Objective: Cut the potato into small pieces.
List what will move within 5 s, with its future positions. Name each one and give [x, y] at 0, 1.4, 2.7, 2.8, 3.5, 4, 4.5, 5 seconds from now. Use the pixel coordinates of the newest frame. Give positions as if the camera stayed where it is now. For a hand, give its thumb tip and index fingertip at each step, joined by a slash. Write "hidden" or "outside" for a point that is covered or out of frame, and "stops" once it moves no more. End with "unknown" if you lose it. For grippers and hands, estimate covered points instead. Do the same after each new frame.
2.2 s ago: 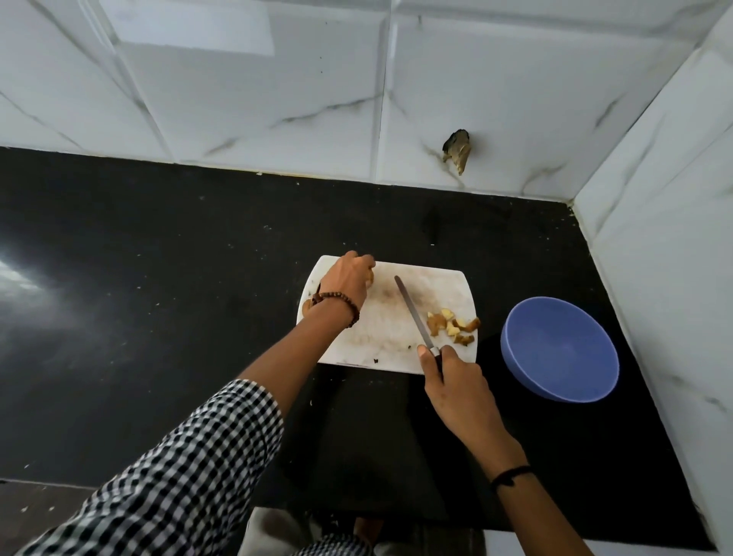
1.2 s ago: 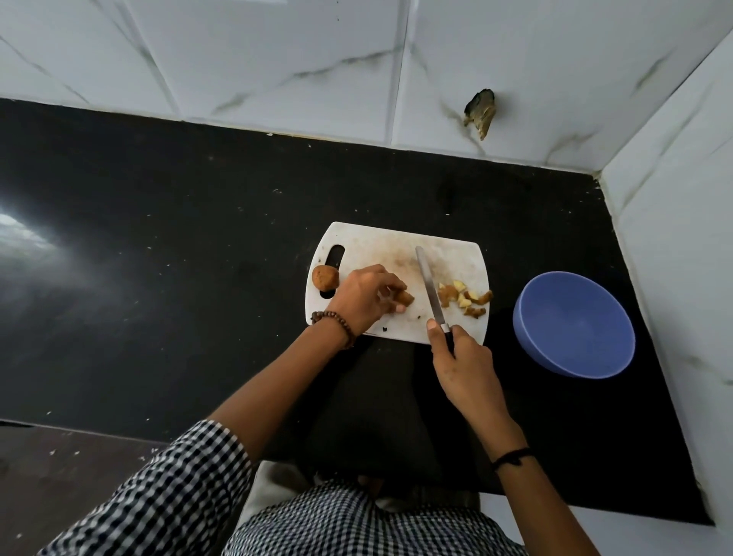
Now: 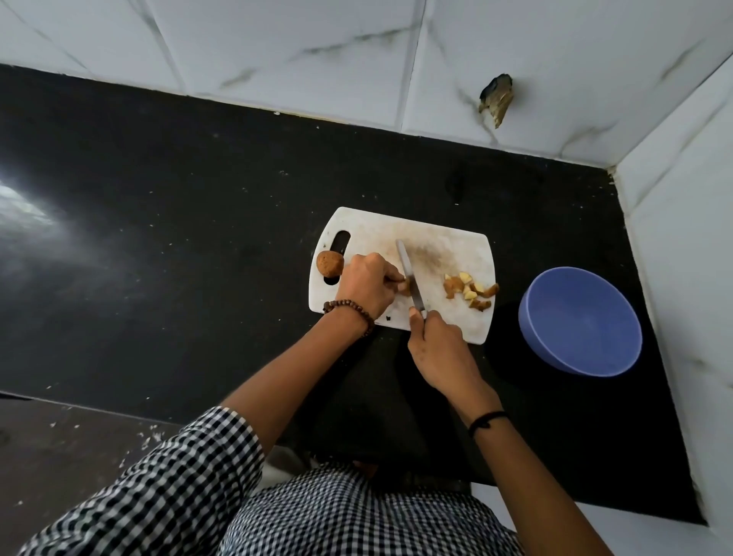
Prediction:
knife with black handle: [417, 297] [444, 309] [431, 293] [430, 298] [422, 302] [418, 298] [433, 341] [447, 337]
right hand: [412, 307]/[415, 329] [429, 331]/[441, 345] [428, 300]/[420, 326] [428, 306]/[420, 333] [417, 312]/[419, 337] [415, 306]/[421, 325] [431, 359]/[436, 372] [445, 351]/[443, 377]

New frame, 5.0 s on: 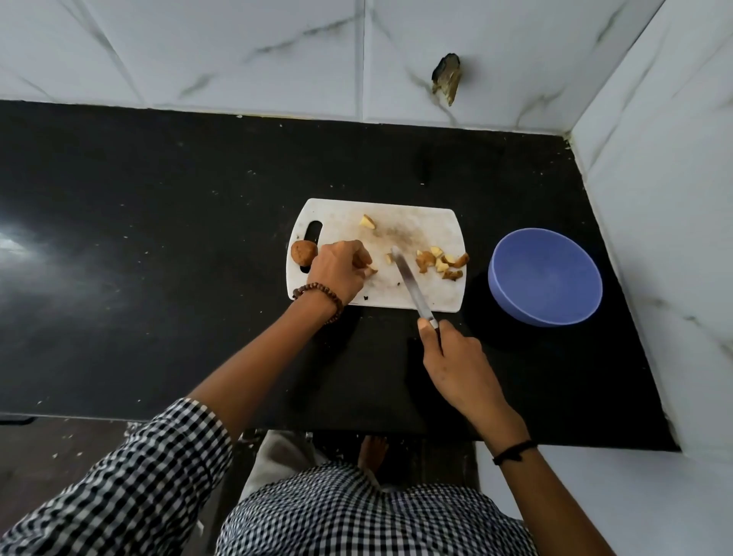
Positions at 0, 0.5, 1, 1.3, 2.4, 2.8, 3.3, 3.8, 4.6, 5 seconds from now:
knife with black handle: [421, 306] [384, 295] [382, 287] [380, 286] [430, 312] [446, 299] [431, 292] [411, 279] [404, 277] [405, 278]
cut potato chunk: [369, 272] [363, 277] [364, 275] [365, 274] [370, 269] [417, 265] [389, 258] stops
left hand: [365, 270]/[367, 263] [363, 278]/[363, 271] [361, 276]/[363, 270] [363, 275]/[364, 270] [374, 270]/[369, 263] [418, 273]/[419, 266] [404, 261]/[391, 245] [389, 267]/[386, 258] [385, 265]/[389, 259] [380, 265]/[389, 262]
right hand: [420, 319]/[422, 345] [379, 304]/[389, 323] [380, 298]/[392, 315] [377, 297]/[390, 311] [429, 324]/[432, 352] [442, 311]/[442, 338] [428, 299]/[430, 325] [408, 286]/[411, 315] [399, 286]/[409, 302] [399, 282]/[397, 307]

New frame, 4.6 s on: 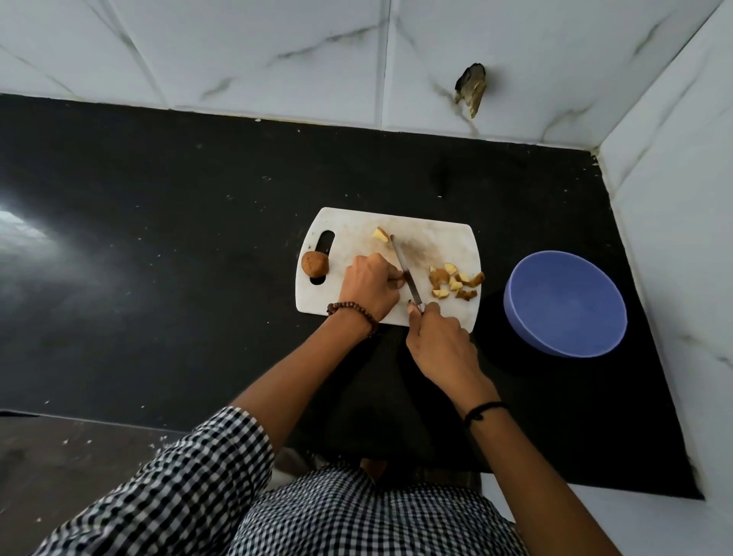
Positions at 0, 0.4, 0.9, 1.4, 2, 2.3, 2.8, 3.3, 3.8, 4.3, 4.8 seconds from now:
knife with black handle: [416, 295] [417, 297] [411, 291] [418, 329] [417, 332] [442, 323] [434, 303] [421, 297] [417, 302] [411, 309] [407, 320]
cut potato chunk: [401, 277] [401, 280] [398, 280] [400, 276] [414, 283] [439, 280] hidden hidden hidden hidden hidden
small potato wedge: [380, 235] [380, 235] [380, 235] [380, 235] [380, 235] [380, 235] [381, 248] [382, 262] [392, 285] stops
left hand: [397, 281]/[402, 275] [392, 281]/[401, 278] [391, 282]/[400, 278] [393, 274]/[397, 270] [381, 276]/[384, 261] [355, 261]/[359, 248] [390, 224]/[376, 218] [398, 268]/[394, 256] [391, 290]/[390, 275] [390, 286]/[390, 278] [387, 284]/[387, 277]
right hand: [410, 304]/[419, 320] [410, 300]/[407, 326] [403, 294]/[396, 316] [411, 339]/[415, 358] [411, 340]/[414, 364] [438, 330]/[439, 357] [429, 314]/[432, 339] [416, 308]/[420, 335] [414, 312]/[414, 334] [404, 319]/[404, 339] [397, 329]/[405, 354]

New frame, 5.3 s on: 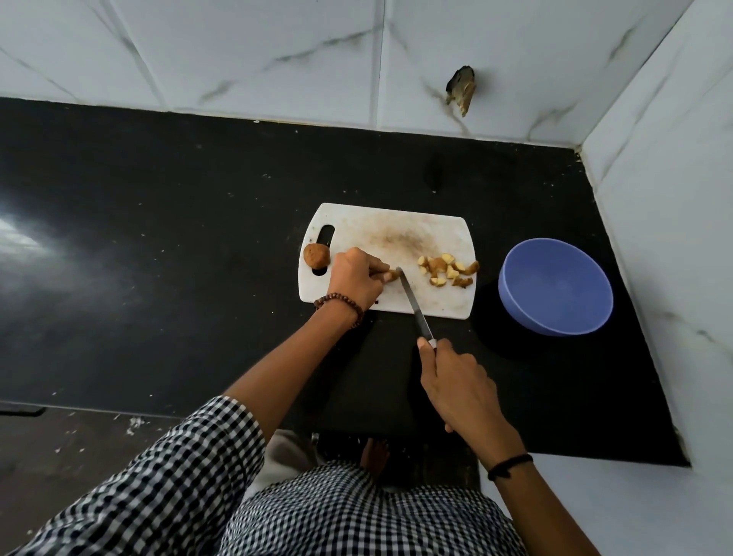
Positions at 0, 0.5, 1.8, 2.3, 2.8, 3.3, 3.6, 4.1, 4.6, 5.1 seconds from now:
knife with black handle: [425, 328] [408, 304] [434, 330] [428, 316] [432, 307] [431, 305] [426, 302] [412, 297] [431, 328] [417, 316]
small potato wedge: [391, 274] [388, 274] [393, 273] [392, 272] [397, 274] [405, 275] [406, 273] [406, 272] [406, 273] [399, 275]
left hand: [388, 274]/[385, 267] [388, 274]/[386, 270] [379, 277]/[380, 274] [397, 275]/[391, 264] [408, 270]/[397, 264] [404, 273]/[405, 267] [398, 268]/[406, 266] [399, 272]/[404, 269] [398, 268]/[402, 267] [363, 266]/[369, 259]
right hand: [422, 341]/[430, 360] [401, 310]/[406, 335] [432, 338]/[438, 370] [423, 323]/[429, 355] [429, 316]/[431, 347] [426, 310]/[426, 345] [420, 309]/[420, 342] [405, 304]/[412, 328] [428, 336]/[432, 360] [411, 322]/[414, 347]

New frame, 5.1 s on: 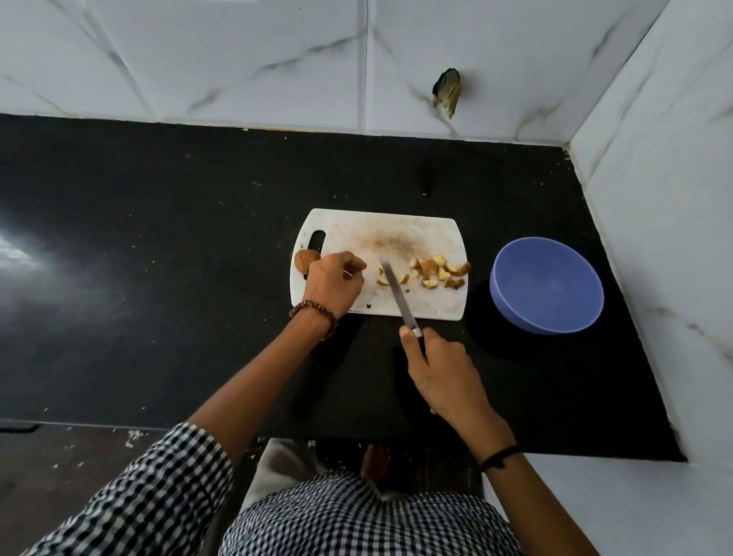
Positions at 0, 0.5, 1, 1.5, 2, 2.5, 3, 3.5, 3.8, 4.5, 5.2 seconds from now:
knife with black handle: [409, 319] [432, 311] [418, 299] [423, 305] [415, 292] [408, 289] [399, 279] [387, 273] [386, 274] [379, 271] [407, 317]
small potato wedge: [391, 279] [430, 279] hidden hidden hidden hidden hidden hidden hidden hidden hidden
small brown potato: [306, 261] [306, 261] [312, 261] [307, 260] [347, 258] [359, 276] [369, 259] stops
left hand: [354, 270]/[361, 263] [347, 271]/[352, 263] [333, 274]/[313, 240] [323, 262]/[306, 251] [364, 269]/[346, 252] [369, 285]/[356, 255] [376, 270]/[365, 246] [374, 258]/[372, 250] [365, 256]/[368, 249] [358, 263]/[359, 254] [358, 256]/[355, 244]
right hand: [402, 325]/[407, 350] [429, 321]/[434, 348] [413, 306]/[418, 335] [421, 316]/[414, 350] [412, 305]/[406, 338] [402, 300]/[399, 332] [396, 286]/[392, 320] [386, 280]/[393, 306] [383, 286]/[395, 298] [377, 284]/[390, 295] [402, 327]/[408, 353]

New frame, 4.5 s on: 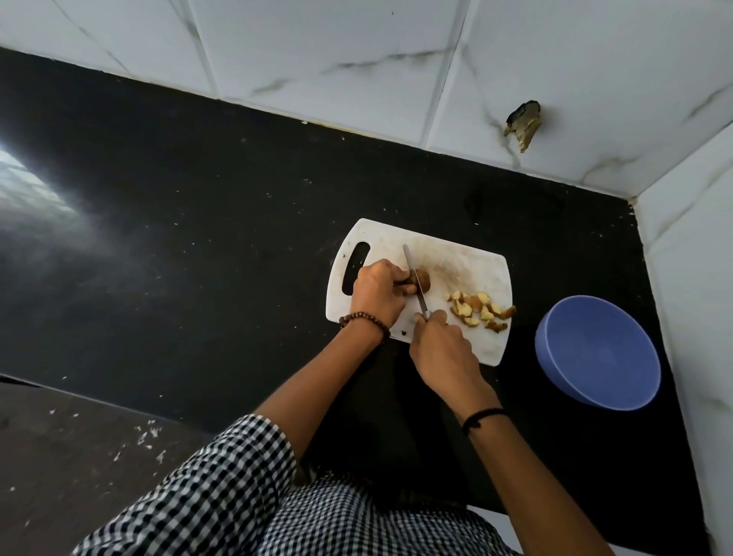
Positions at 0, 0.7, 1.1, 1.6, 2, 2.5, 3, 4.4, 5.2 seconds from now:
knife with black handle: [421, 300] [445, 358] [453, 327] [451, 300] [452, 296] [462, 299] [461, 304] [442, 325] [434, 321]
small brown potato: [417, 281] [414, 279] [400, 241] [405, 225] [404, 226] [403, 228] [402, 254] [426, 308] [428, 310]
brown potato half: hidden [422, 280] [419, 265] [414, 248] [424, 241] [422, 252] stops
left hand: [400, 287]/[403, 277] [403, 280]/[401, 267] [392, 235]/[403, 226] [407, 249]/[413, 242] [409, 245]/[422, 243] [417, 235]/[404, 205] [413, 266]/[400, 241] [419, 308]/[420, 296] [409, 309]/[418, 300]
right hand: [418, 314]/[428, 326] [440, 368]/[439, 394] [447, 344]/[444, 366] [445, 309]/[440, 338] [447, 306]/[440, 326] [456, 309]/[449, 328] [453, 313]/[445, 338] [439, 337]/[433, 362] [429, 335]/[434, 350]

